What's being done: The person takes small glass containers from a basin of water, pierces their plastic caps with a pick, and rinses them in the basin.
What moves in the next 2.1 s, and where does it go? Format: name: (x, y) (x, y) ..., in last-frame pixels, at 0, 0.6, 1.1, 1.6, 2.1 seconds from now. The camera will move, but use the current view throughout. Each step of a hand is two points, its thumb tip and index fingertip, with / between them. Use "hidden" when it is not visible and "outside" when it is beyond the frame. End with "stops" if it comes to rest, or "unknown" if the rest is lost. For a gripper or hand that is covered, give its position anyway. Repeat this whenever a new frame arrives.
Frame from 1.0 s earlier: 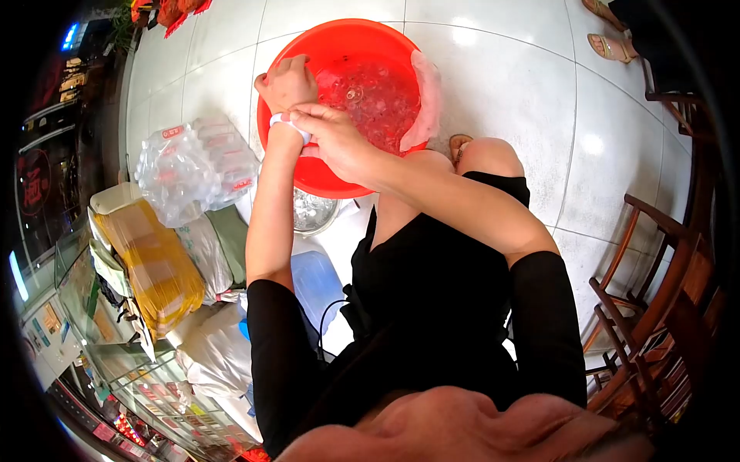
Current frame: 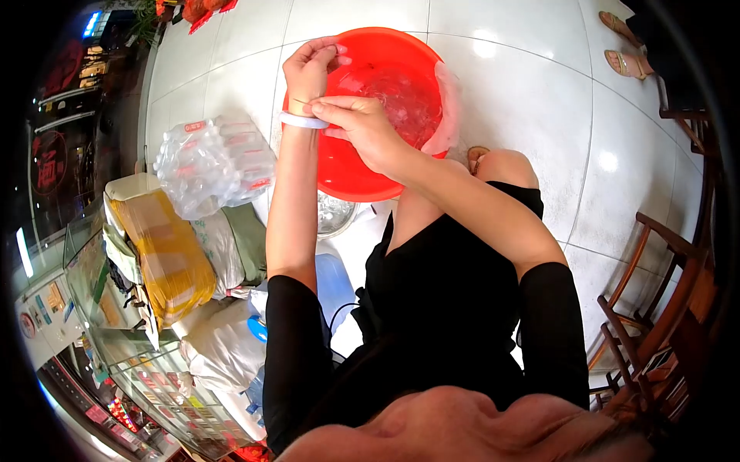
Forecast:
thin pick: (302, 102) (299, 134) (297, 158) hidden hidden
left hand: (334, 49)/(338, 44) (342, 40)/(347, 30) (335, 70)/(336, 63) (362, 137)/(364, 133) (383, 147)/(384, 143)
right hand: (318, 105)/(306, 108) (303, 153)/(293, 150) (307, 160)/(301, 161) (373, 40)/(360, 38) (376, 32)/(364, 28)

